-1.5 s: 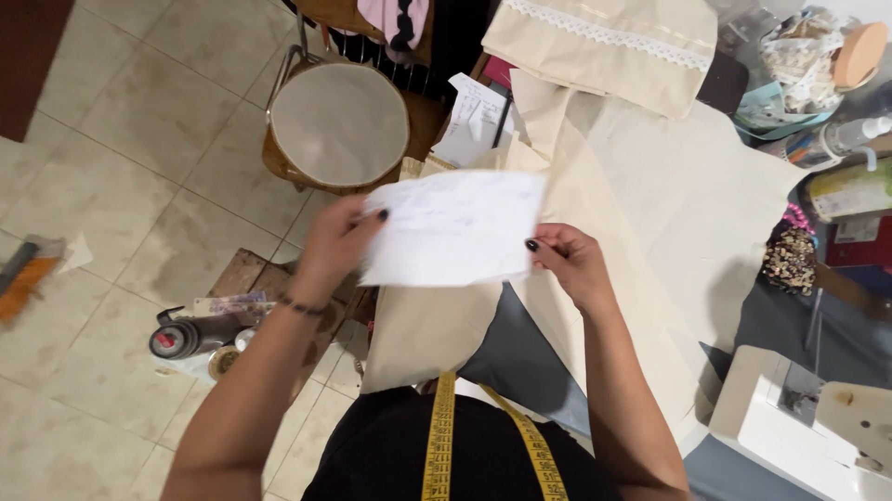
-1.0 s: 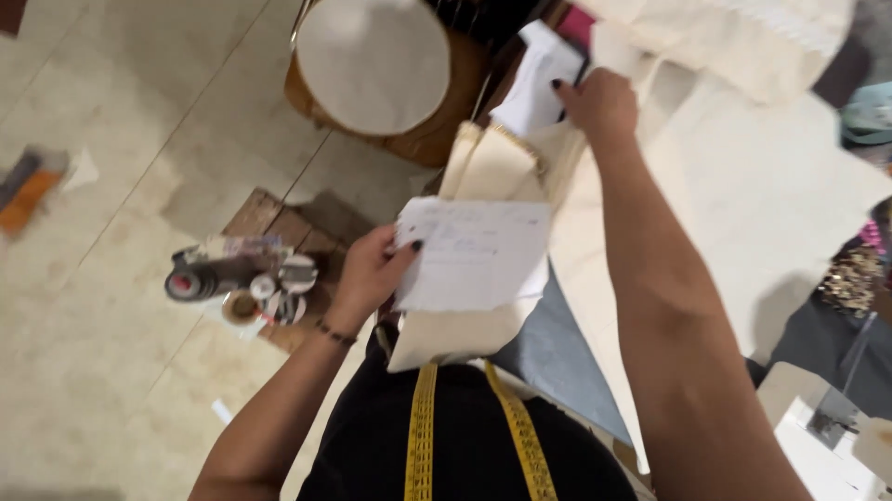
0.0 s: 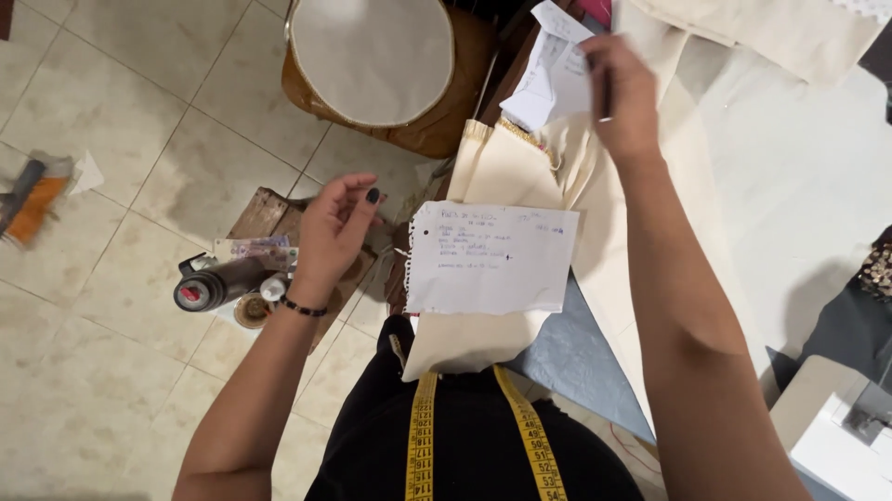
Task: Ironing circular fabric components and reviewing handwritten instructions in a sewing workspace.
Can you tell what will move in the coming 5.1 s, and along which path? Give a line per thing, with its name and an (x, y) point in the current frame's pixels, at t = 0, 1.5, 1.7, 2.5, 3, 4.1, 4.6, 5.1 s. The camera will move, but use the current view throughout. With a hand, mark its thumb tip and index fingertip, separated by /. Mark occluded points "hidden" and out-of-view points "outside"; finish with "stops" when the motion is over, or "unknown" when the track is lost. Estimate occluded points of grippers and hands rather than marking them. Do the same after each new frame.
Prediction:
black pencil: (606, 92) (636, 73) (649, 62) (623, 77) (627, 78) (633, 80) stops
left hand: (373, 199)/(375, 183) (344, 256)/(344, 238) (336, 277)/(337, 265) (349, 272)/(353, 261) (355, 267)/(358, 256) stops
right hand: (602, 60)/(588, 54) (613, 48)/(606, 36) (601, 51)/(597, 49) (572, 68)/(574, 65) (575, 70)/(577, 65) (586, 72)/(585, 70) stops

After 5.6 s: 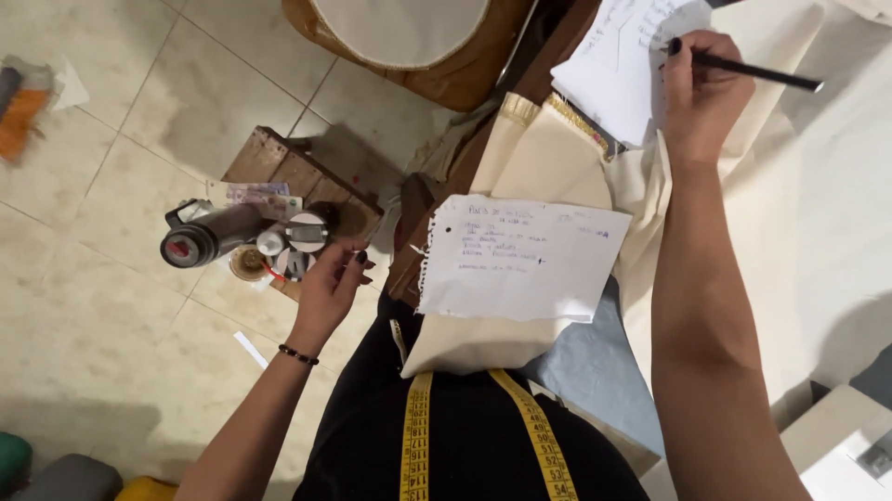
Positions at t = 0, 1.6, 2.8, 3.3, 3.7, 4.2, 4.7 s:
black pencil: (746, 70) (782, 55) (719, 80) (726, 79) (727, 79) (732, 76) (740, 75)
left hand: (357, 260)/(365, 244) (383, 468)/(392, 486) (451, 422)/(456, 428) (454, 410)/(459, 424) (441, 403)/(429, 403) (489, 451)/(516, 450) (479, 468)/(515, 468)
right hand: (679, 45)/(678, 47) (712, 22)/(712, 30) (659, 55)/(659, 55) (666, 54)/(665, 56) (669, 56)/(666, 57) (675, 54)/(673, 56) (677, 56)/(672, 57)

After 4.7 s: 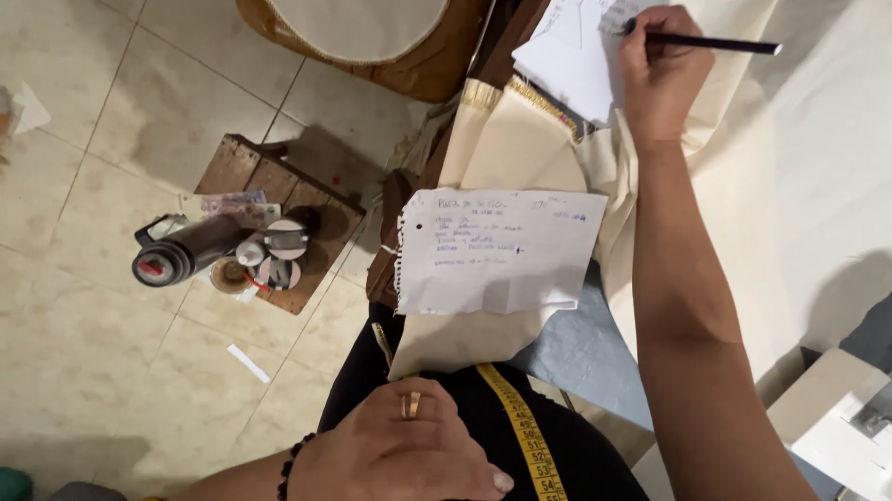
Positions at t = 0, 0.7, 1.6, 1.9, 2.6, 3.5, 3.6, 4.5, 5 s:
handwritten notebook sheet: (498, 250) (502, 251) (479, 251) (490, 290) (660, 449) (625, 500) (586, 487) hidden hidden
black pencil: (704, 42) (744, 31) outside stops
left hand: (454, 474)/(493, 470) (395, 289)/(383, 248) (392, 249)/(386, 212) (413, 258)/(422, 236) (651, 433)/(662, 410) (688, 498)/outside (625, 463)/(631, 498) (337, 420)/(313, 397) (341, 361)/(326, 353)
right hand: (638, 27)/(633, 29) (664, 14)/(658, 39) (633, 60)/(667, 24) (545, 294)/(566, 215) outside/(762, 475) outside outside outside (721, 477)/(724, 472)

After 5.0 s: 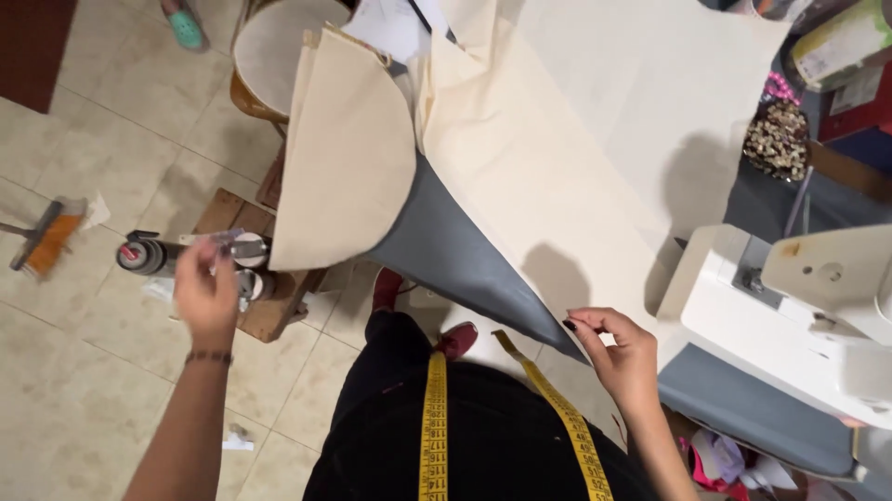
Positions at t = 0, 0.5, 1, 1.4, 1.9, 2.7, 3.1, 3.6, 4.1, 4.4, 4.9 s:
folded cream fabric round with thin gold trim: (346, 153) (349, 153) (316, 154) stops
long folded cream fabric strip: (544, 188) (544, 188) (544, 188) (539, 193) (513, 163) (515, 236) (465, 193) (483, 175) (466, 136) (467, 142) (476, 146)
left hand: (227, 255)/(213, 243) (327, 102)/(307, 92) (291, 106)/(286, 96) (446, 68)/(434, 12) (403, 40)/(392, 23) (428, 100)/(446, 102) (399, 46)/(390, 30) (403, 28)/(420, 19) (519, 182)/(530, 139) (515, 182)/(527, 138) (419, 216)/(433, 182)
right hand: (570, 320)/(568, 312) (414, 190)/(431, 176) (412, 186)/(417, 170) (596, 213)/(647, 182) (623, 224)/(632, 217) (646, 345)/(645, 329) (632, 247)/(636, 231) (651, 230)/(657, 203) (546, 200)/(585, 166) (621, 224)/(675, 236) (608, 255)/(645, 232)

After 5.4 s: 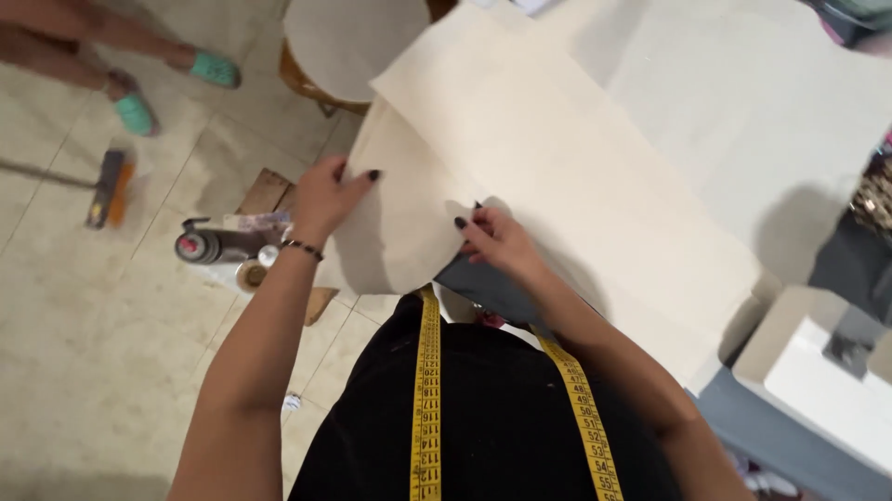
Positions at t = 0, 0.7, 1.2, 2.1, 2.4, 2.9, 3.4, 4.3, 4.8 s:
folded cream fabric round with thin gold trim: (397, 216) (509, 190) (607, 193) (437, 137) (462, 131) stops
cream fabric circle with ruffled gold edge: hidden (430, 100) (560, 106) outside (575, 75) (670, 213) (683, 213) (840, 162) (677, 251)
left hand: (369, 176)/(348, 167) (394, 205)/(418, 189) (483, 178)/(508, 166) outside (508, 4)/outside (612, 266)/(640, 230) (613, 299)/(657, 238) (818, 50)/(821, 53) (569, 319)/(581, 309)
right hand: (463, 228)/(467, 216) (516, 243)/(541, 179) (648, 237)/(669, 229) (526, 86)/(544, 70) (661, 177)/(647, 146) (662, 288)/(673, 275) (684, 240)/(683, 259) outside (676, 356)/(670, 364)

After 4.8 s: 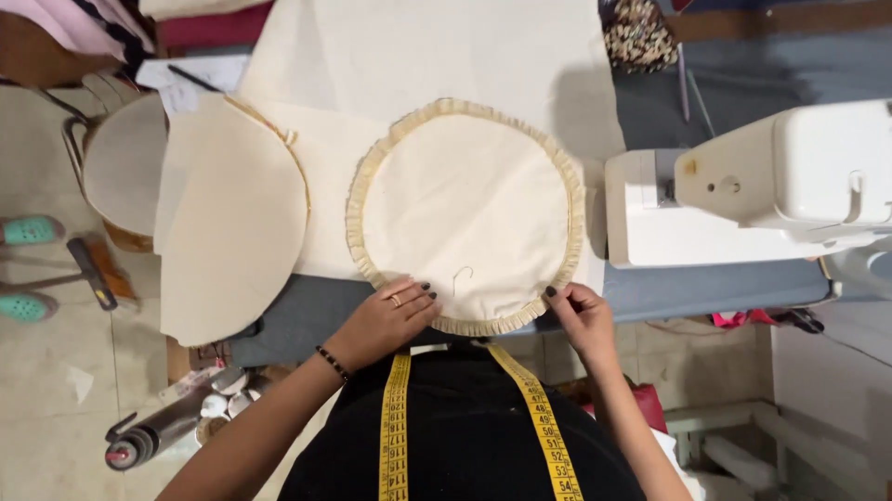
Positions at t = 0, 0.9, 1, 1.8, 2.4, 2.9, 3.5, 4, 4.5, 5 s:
left hand: (433, 322)/(438, 307) (460, 298)/(468, 242) (459, 310)/(460, 245) (442, 321)/(445, 311) (424, 315)/(429, 306) (407, 287)/(411, 279) (386, 292)/(383, 290) (380, 277)/(378, 271) (375, 286)/(376, 280) (361, 248)/(349, 232)
right hand: (549, 290)/(550, 298) (483, 287)/(481, 267) (463, 287)/(466, 266) (489, 315)/(486, 298) (607, 364)/(613, 363) (520, 331)/(509, 301) (539, 312)/(525, 303) (538, 310)/(527, 302) (541, 312)/(526, 300) (442, 295)/(426, 285)

